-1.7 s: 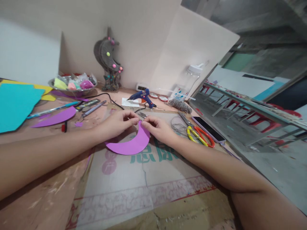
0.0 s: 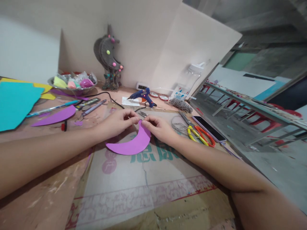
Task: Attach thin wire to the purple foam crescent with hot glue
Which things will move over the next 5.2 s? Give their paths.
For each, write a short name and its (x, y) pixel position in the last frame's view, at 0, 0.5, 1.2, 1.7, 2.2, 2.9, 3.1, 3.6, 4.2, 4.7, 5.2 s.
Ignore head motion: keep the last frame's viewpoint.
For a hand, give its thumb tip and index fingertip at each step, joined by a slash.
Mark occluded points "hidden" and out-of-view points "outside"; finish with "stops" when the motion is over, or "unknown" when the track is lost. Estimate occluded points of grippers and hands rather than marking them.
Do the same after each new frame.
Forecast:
right hand: (142, 122)/(143, 127) (141, 122)/(143, 127) (142, 122)/(143, 128) (142, 121)/(145, 126) (141, 123)/(141, 123) (150, 114)/(148, 114) (147, 115)/(147, 114) (143, 120)/(140, 118) (144, 119)/(146, 118) (144, 118)/(143, 114) (142, 121)/(140, 118)

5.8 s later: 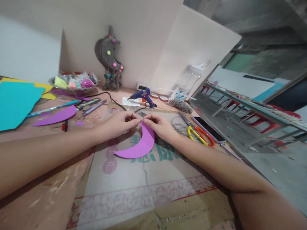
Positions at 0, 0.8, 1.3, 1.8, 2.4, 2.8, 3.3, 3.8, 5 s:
purple foam crescent: (142, 147) (142, 146) (141, 146) (140, 141) (138, 139) (138, 138) (138, 133) (147, 115) (147, 113)
left hand: (140, 122)/(140, 126) (140, 121)/(139, 125) (141, 122)/(141, 123) (140, 119)/(138, 121) (139, 115)/(135, 119) (140, 116)/(137, 118) (136, 109)/(134, 111) (145, 121)/(146, 125) (135, 110)/(132, 115)
right hand: (143, 120)/(143, 122) (144, 120)/(144, 123) (142, 122)/(144, 125) (143, 121)/(144, 116) (142, 122)/(145, 126) (142, 122)/(145, 127) (141, 125)/(143, 125) (148, 125)/(150, 126) (158, 109)/(160, 106)

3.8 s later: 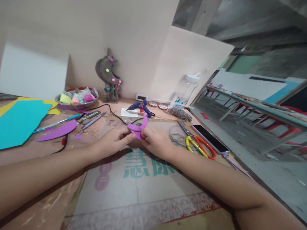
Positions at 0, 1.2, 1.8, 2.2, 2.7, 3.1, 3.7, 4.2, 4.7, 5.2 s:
purple foam crescent: (140, 128) (140, 126) (141, 130) (138, 125) (135, 124) (137, 125) (130, 126) (135, 132) (132, 129) (138, 131)
thin gray wire: (177, 135) (177, 135) (177, 135) (177, 135) (177, 134) (157, 175) (164, 178) stops
left hand: (137, 135)/(140, 138) (128, 124)/(125, 129) (134, 127)/(134, 129) (129, 121)/(128, 125) (126, 119)/(126, 122) (128, 122)/(127, 125) (132, 133)/(138, 133) (132, 136)/(140, 133) (128, 141)/(140, 137) (124, 143)/(134, 148)
right hand: (142, 138)/(144, 139) (150, 123)/(153, 118) (142, 130)/(141, 135) (140, 138)/(136, 132) (191, 112)/(186, 119) (175, 136)/(173, 134) (148, 124)/(147, 126) (140, 139)/(133, 133) (141, 140)/(136, 134) (145, 138)/(133, 131)

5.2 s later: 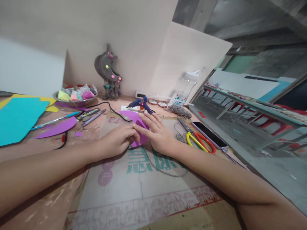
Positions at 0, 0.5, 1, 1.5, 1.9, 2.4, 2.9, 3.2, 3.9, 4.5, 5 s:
purple foam crescent: (140, 127) (143, 130) (143, 148) (141, 141) (142, 135) (141, 134) (142, 132) (146, 126) (143, 130) (148, 123) (145, 127)
thin gray wire: (166, 174) (165, 174) (160, 174) (155, 158) (156, 155) (156, 154) (154, 161) (147, 154) (140, 145) (142, 145) (127, 151)
left hand: (127, 139)/(136, 143) (133, 139)/(139, 147) (126, 131)/(135, 133) (123, 124)/(134, 118) (128, 122)/(133, 114) (134, 134)/(139, 113) (143, 145)/(148, 141) (142, 139)/(140, 147) (135, 125)/(134, 114) (139, 136)/(143, 137) (133, 123)/(127, 132)
right hand: (148, 133)/(135, 126) (147, 134)/(137, 132) (144, 140)/(137, 135) (142, 141)/(137, 132) (149, 132)/(143, 124) (149, 132)/(144, 123) (149, 129)/(145, 121) (153, 125)/(150, 115) (150, 130)/(144, 122) (155, 122)/(152, 114) (152, 127)/(147, 119)

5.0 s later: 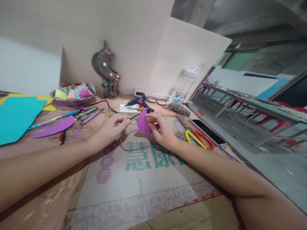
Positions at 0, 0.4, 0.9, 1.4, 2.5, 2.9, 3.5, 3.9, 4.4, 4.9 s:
purple foam crescent: (143, 125) (142, 128) (139, 134) (139, 134) (136, 141) (136, 141) (137, 137) (137, 137) (138, 136) (139, 135)
left hand: (131, 121)/(126, 130) (123, 121)/(126, 116) (132, 129)/(140, 120) (134, 125)/(134, 130) (134, 124)/(134, 128) (133, 123)/(131, 131) (134, 127)/(129, 133) (134, 126)/(130, 132) (135, 127)/(131, 133) (133, 126)/(128, 132)
right hand: (151, 125)/(145, 117) (150, 126)/(144, 119) (146, 132)/(138, 127) (145, 132)/(138, 125) (140, 136)/(140, 137) (139, 137)/(139, 138) (141, 133)/(141, 134) (141, 133)/(141, 134) (141, 132)/(141, 133) (143, 128)/(142, 131)

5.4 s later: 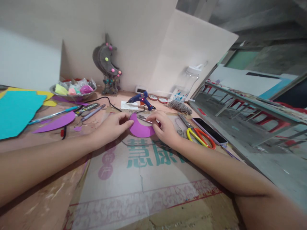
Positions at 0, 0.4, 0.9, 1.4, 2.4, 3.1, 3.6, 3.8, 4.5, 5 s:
blue hot glue gun: (141, 98) (141, 98) (141, 98) (141, 98) (157, 92) (157, 122) stops
right hand: (155, 122)/(147, 122) (163, 111)/(161, 108) (164, 104)/(161, 103) (149, 108)/(151, 100) (153, 100)/(152, 99) (150, 128)/(154, 128) stops

